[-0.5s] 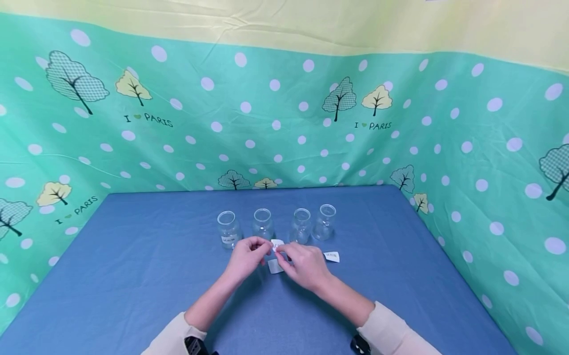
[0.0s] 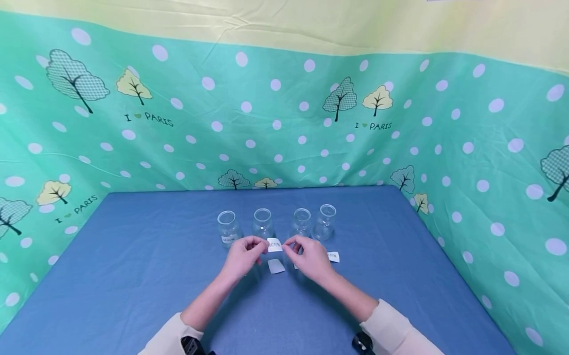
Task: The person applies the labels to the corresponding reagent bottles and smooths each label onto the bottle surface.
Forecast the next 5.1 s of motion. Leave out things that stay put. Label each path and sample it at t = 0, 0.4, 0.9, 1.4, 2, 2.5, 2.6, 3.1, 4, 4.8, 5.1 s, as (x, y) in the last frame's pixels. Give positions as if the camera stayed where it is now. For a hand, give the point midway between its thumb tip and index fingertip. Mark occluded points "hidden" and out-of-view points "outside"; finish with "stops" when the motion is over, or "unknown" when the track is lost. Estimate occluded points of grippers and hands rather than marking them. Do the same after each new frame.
white handwritten adhesive label: (275, 245) (273, 245) (271, 244) (268, 242) (266, 240) stops
left hand: (264, 247) (262, 247) (260, 249) (257, 247) (255, 243) (254, 241) (254, 241) (254, 240) (253, 234) stops
right hand: (279, 249) (275, 248) (274, 246) (272, 245) (269, 241) (268, 239) (268, 239) (268, 238) (265, 230) stops

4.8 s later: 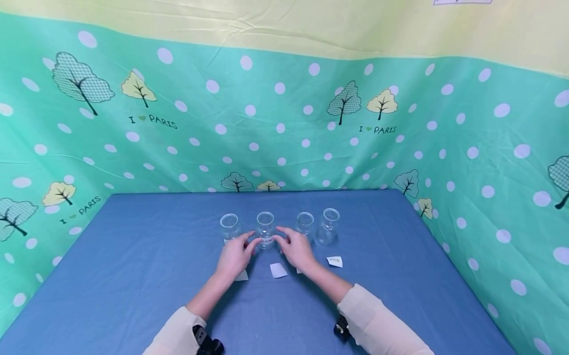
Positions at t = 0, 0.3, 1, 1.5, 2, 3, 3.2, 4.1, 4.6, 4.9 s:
left hand: (254, 237) (254, 238) (255, 240) (255, 238) (254, 244) (286, 264) (291, 267) (294, 269) stops
right hand: (270, 233) (270, 235) (269, 238) (269, 236) (273, 238) (301, 262) (304, 264) stops

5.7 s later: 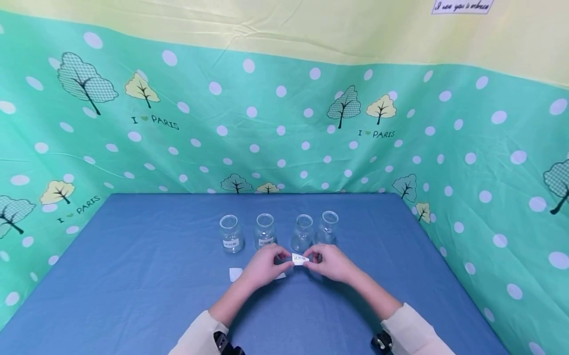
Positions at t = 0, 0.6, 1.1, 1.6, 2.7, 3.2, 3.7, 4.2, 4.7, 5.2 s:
white handwritten adhesive label: (300, 259) (298, 256) (295, 252) (290, 252) (295, 255) (298, 248) (301, 243) (304, 241) (307, 241) (310, 242)
blank label backing paper: hidden hidden hidden hidden hidden (294, 253) (293, 251) (293, 251) (295, 255) (306, 259)
left hand: (289, 263) (288, 264) (283, 260) (287, 260) (290, 260) (288, 260) (284, 261) (282, 261) (287, 266) (300, 268)
right hand: (300, 265) (298, 260) (294, 256) (289, 258) (294, 256) (301, 249) (307, 243) (309, 241) (314, 241) (315, 241)

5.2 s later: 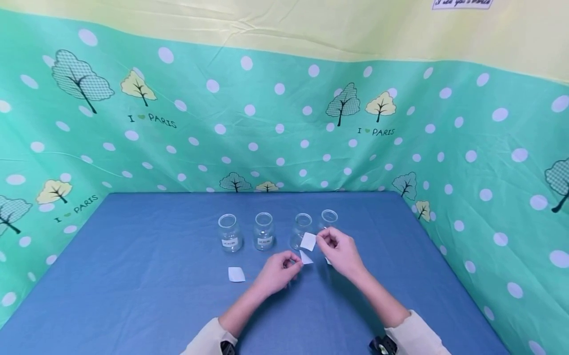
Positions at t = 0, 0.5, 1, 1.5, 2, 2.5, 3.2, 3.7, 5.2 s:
white handwritten adhesive label: (309, 241) (309, 241) (309, 242) (310, 242) (310, 243) (308, 245) (302, 250) stops
left hand: (299, 267) (298, 274) (295, 276) (291, 277) (289, 270) (288, 260) (291, 256) stops
right hand: (314, 240) (315, 240) (315, 241) (315, 241) (315, 243) (314, 245) (306, 250) (299, 255) (304, 253)

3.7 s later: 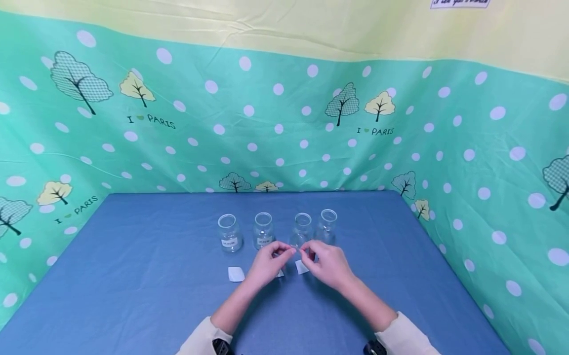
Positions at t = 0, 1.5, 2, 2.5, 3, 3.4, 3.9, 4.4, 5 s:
right hand: (298, 254) (304, 253) (307, 249) (308, 250) (307, 248) (307, 245) stops

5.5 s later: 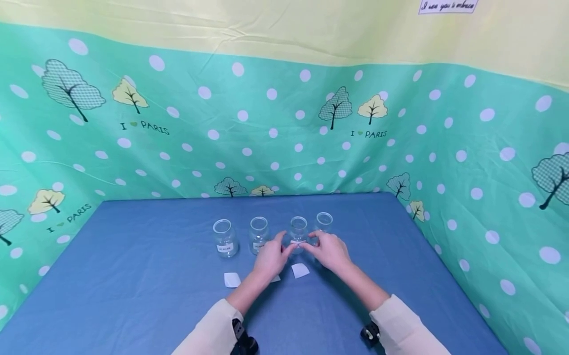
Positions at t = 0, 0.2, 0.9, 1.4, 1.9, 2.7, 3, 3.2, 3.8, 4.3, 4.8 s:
left hand: (287, 239) (287, 239) (284, 239) (285, 241) (286, 242) (285, 241) (288, 250) (296, 255) (317, 265) (322, 273) (322, 269)
right hand: (301, 242) (301, 242) (302, 243) (300, 244) (301, 243) (304, 244) (311, 249) (317, 252) (329, 263) stops

